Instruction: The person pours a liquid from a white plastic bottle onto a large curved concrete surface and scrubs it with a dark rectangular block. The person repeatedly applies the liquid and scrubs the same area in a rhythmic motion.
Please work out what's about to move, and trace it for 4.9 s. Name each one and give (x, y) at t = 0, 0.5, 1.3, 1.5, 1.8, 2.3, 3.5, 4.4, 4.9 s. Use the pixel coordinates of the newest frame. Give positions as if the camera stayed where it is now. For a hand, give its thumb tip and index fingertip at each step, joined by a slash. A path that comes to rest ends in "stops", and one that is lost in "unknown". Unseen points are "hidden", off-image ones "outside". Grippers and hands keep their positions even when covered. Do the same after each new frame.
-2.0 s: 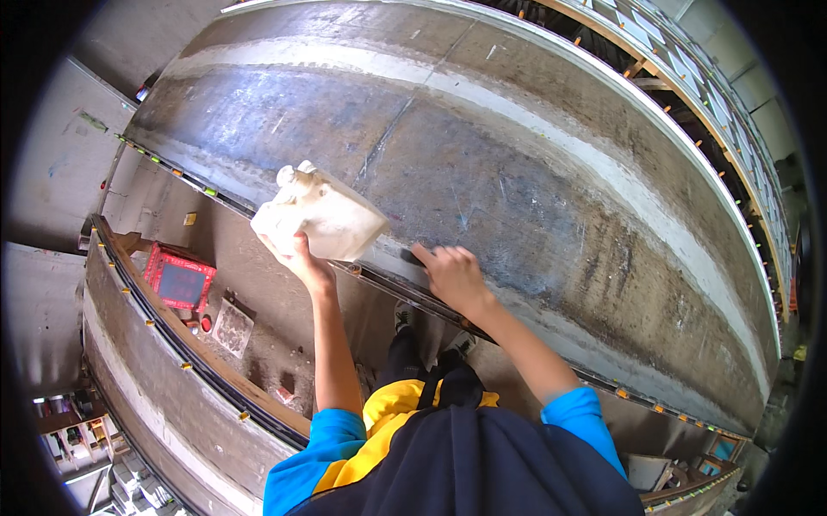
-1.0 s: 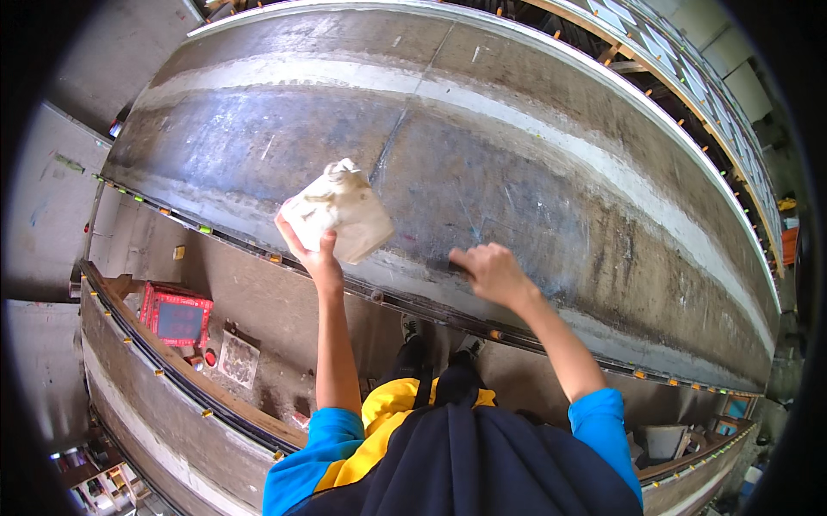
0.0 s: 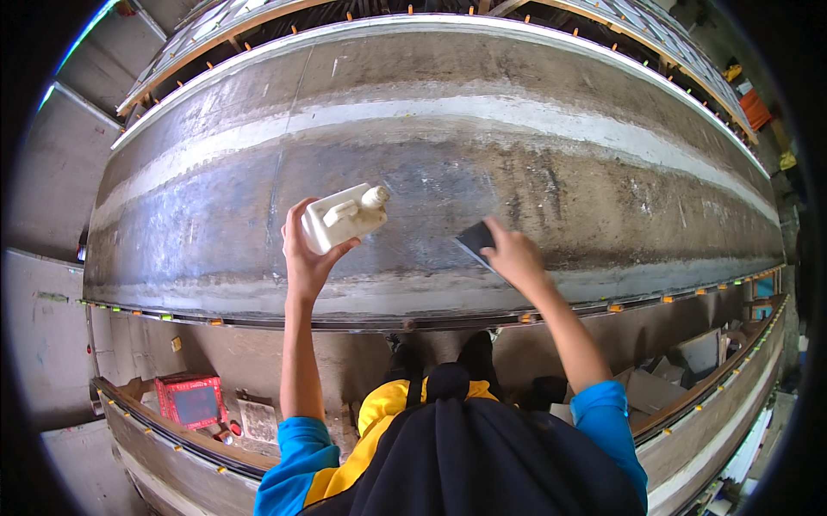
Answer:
white plastic bottle: (344, 217) (445, 189) (501, 136) (449, 138) (420, 140) (390, 120) (377, 145) (416, 201) (408, 187)
dark rectangular scraper block: (478, 243) (620, 227) (635, 245) (612, 228) (576, 210) (508, 153) (501, 173) (489, 213) (532, 217)
left hand: (361, 243)/(318, 201) (485, 210)/(506, 174) (526, 150)/(543, 137) (482, 148)/(495, 119) (457, 143)/(442, 103) (402, 121)/(366, 100) (389, 152)/(343, 133) (434, 197)/(379, 182) (425, 189)/(377, 169)
right hand: (485, 251)/(488, 221) (625, 225)/(639, 210) (637, 243)/(647, 236) (616, 225)/(631, 211) (555, 179)/(565, 174) (502, 152)/(508, 142) (509, 178)/(496, 177) (497, 194)/(504, 171) (535, 227)/(526, 218)

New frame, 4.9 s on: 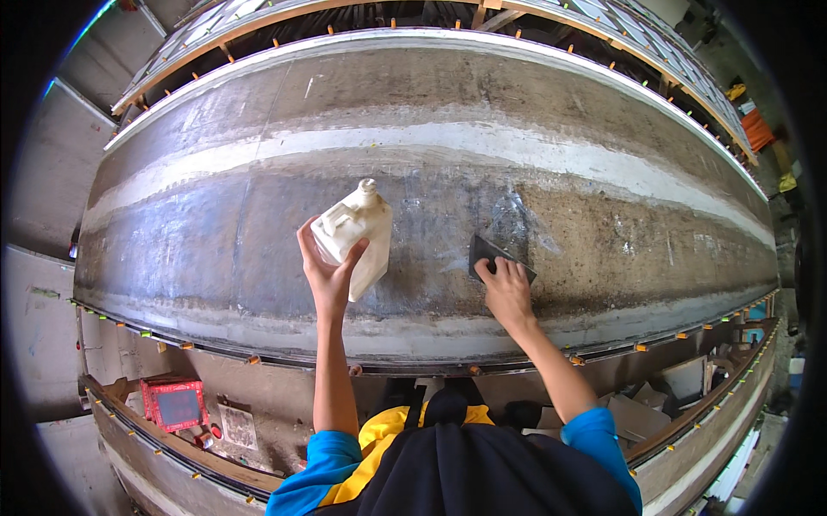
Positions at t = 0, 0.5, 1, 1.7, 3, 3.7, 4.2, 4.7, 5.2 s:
white plastic bottle: (353, 237) (358, 223) (365, 230) (375, 235) (274, 207) (228, 277) (225, 297) (313, 308) (339, 307)
dark rectangular scraper block: (496, 259) (487, 230) (505, 224) (540, 187) (402, 232) (353, 285) (334, 268) (442, 217) (450, 244)
left hand: (369, 241)/(323, 217) (372, 233)/(329, 205) (377, 240)/(332, 215) (386, 241)/(332, 224) (283, 210)/(246, 203) (234, 279)/(202, 287) (233, 300)/(203, 311) (328, 314)/(279, 322) (358, 309)/(305, 315)
right hand: (499, 269)/(489, 261) (492, 231)/(498, 229) (500, 220)/(508, 198) (541, 197)/(546, 180) (411, 224)/(398, 226) (351, 267)/(346, 267) (343, 267)/(325, 263) (450, 215)/(444, 205) (450, 248)/(443, 241)

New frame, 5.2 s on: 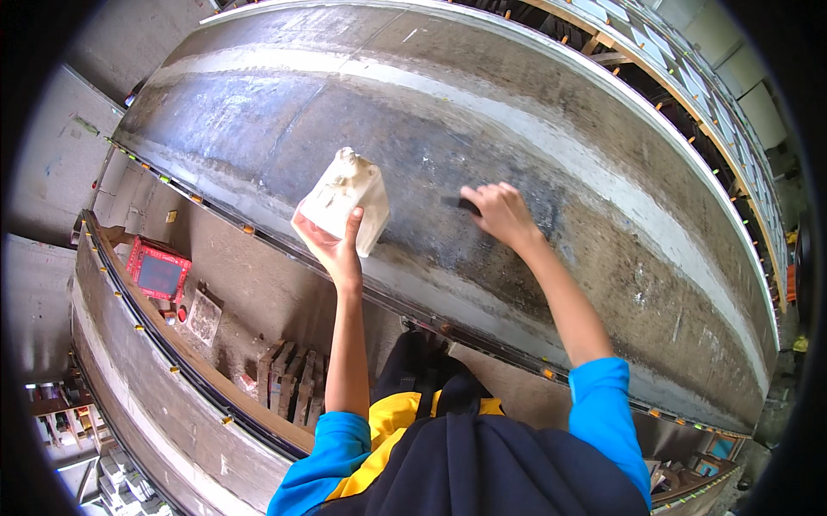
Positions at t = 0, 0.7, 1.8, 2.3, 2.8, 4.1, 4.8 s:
white plastic bottle: (345, 201) (327, 209) (431, 250) (504, 261) (434, 243) (391, 207) (408, 165)
dark rectangular scraper block: (470, 204) (447, 290) (539, 303) (633, 287) (577, 310) (505, 289) (507, 279)
left hand: (361, 208)/(312, 198) (347, 219)/(291, 215) (449, 263)/(442, 224) (526, 280)/(556, 272) (460, 249)/(486, 222) (408, 215)/(350, 193) (410, 182)/(380, 138)
right hand: (468, 208)/(465, 198) (465, 289)/(455, 288) (547, 302)/(548, 294) (636, 296)/(649, 288) (591, 309)/(588, 306) (511, 293)/(509, 281) (514, 292)/(522, 272)

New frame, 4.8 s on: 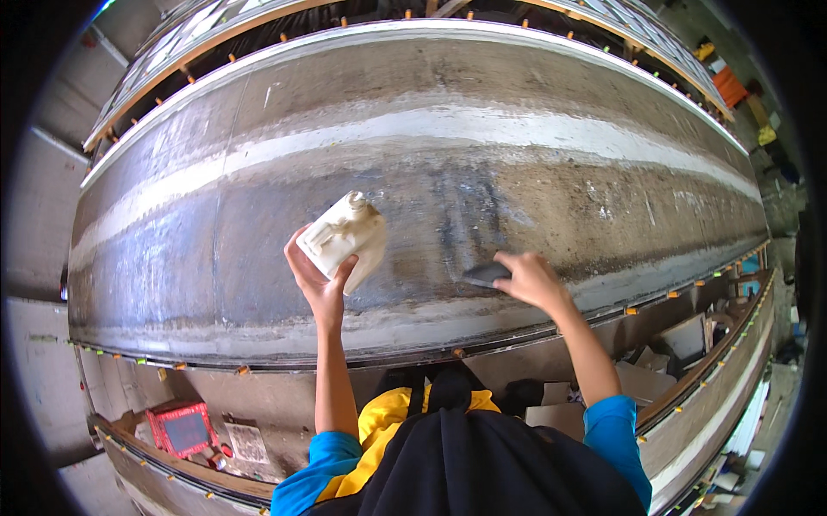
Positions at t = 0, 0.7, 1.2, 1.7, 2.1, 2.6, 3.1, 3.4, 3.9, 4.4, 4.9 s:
white plastic bottle: (345, 240) (330, 262) (316, 225) (331, 225) (349, 220) (369, 230) (332, 246) (323, 257) (316, 246) (348, 232) (325, 250)
dark rectangular scraper block: (486, 275) (533, 241) (474, 287) (529, 286) (446, 265) (534, 209) (478, 169) (438, 211) (468, 300) (497, 287) (471, 265)
left hand: (357, 255)/(305, 228) (340, 277)/(288, 249) (322, 246)/(282, 203) (332, 244)/(304, 198) (353, 234)/(319, 193) (380, 245)/(327, 214) (349, 261)/(291, 241) (341, 273)/(282, 257) (330, 262)/(276, 241) (357, 258)/(313, 212) (332, 269)/(297, 224)
right hand: (498, 283)/(496, 261) (539, 255)/(543, 242) (479, 299)/(475, 281) (529, 289)/(551, 271) (442, 271)/(461, 245) (529, 203)/(537, 198) (472, 169)/(472, 158) (449, 208)/(445, 208) (481, 298)/(468, 298) (500, 297)/(492, 285) (467, 258)/(481, 245)

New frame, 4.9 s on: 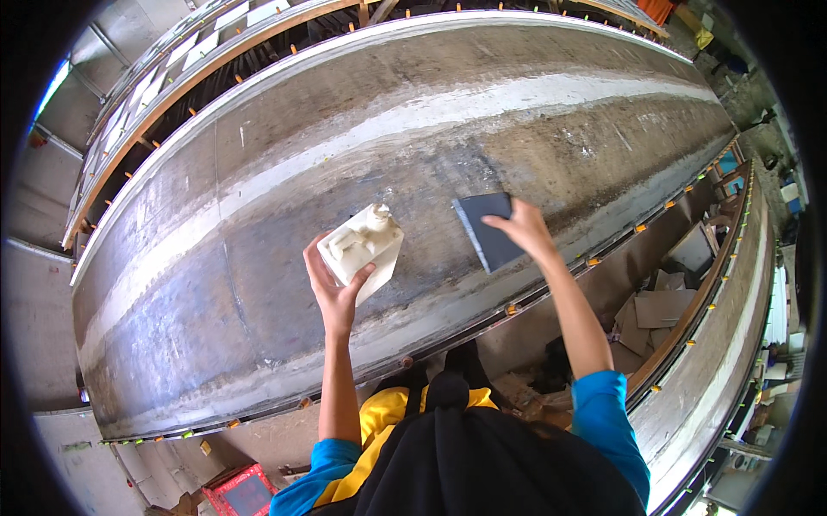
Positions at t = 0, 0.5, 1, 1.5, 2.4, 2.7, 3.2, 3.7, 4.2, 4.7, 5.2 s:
white plastic bottle: (362, 250) (340, 263) (339, 247) (332, 244) (318, 229) (345, 211) (418, 196) (444, 153) (508, 113) (486, 120) (440, 125)
dark rectangular scraper block: (491, 230) (535, 181) (442, 178) (371, 203) (553, 174) (440, 218) (458, 171) (595, 141) (628, 168) (610, 154) (522, 142)
left hand: (376, 265)/(326, 235) (355, 277)/(303, 260) (352, 248)/(297, 253) (347, 244)/(292, 249) (332, 234)/(283, 230) (359, 217)/(309, 207) (435, 202)/(387, 190) (463, 149)/(471, 121) (525, 118)/(535, 109) (512, 123)/(513, 97) (458, 123)/(423, 100)
right hand: (486, 224)/(493, 210) (526, 176)/(538, 159) (434, 167)/(443, 145) (363, 192)/(372, 159) (542, 165)/(562, 143) (437, 207)/(446, 173) (454, 159)/(459, 134) (596, 133)/(601, 123) (631, 162)/(635, 157) (610, 150)/(619, 133) (516, 138)/(516, 126)

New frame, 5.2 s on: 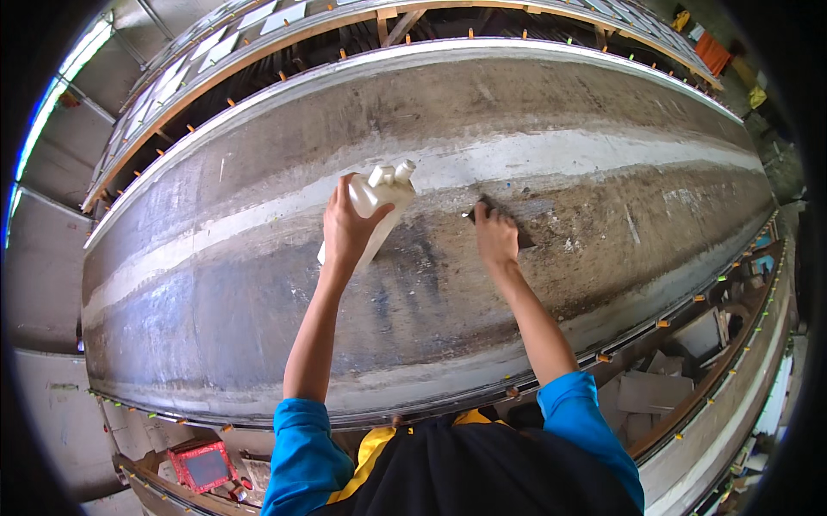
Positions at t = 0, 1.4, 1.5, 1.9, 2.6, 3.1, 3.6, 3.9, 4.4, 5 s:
white plastic bottle: (370, 210) (303, 250) (295, 259) (330, 285) (331, 299) (337, 270) (336, 271) (347, 267) (328, 283) (345, 281)
dark rectangular scraper block: (498, 219) (454, 262) (456, 274) (452, 238) (456, 270) (444, 293) (452, 325) (488, 291) (497, 347) (494, 289)
left hand: (392, 208)/(356, 177) (319, 261)/(272, 235) (317, 269)/(269, 245) (346, 291)/(293, 277) (349, 305)/(294, 294) (358, 283)/(312, 255) (349, 287)/(310, 252) (356, 285)/(317, 245) (340, 302)/(303, 258) (354, 297)/(317, 253)
right hand: (492, 214)/(495, 199) (464, 244)/(438, 240) (473, 267)/(447, 266) (463, 232)/(441, 229) (469, 261)/(449, 263) (466, 298)/(446, 289) (469, 340)/(460, 324) (498, 318)/(488, 303) (519, 358)/(502, 351) (482, 273)/(509, 261)

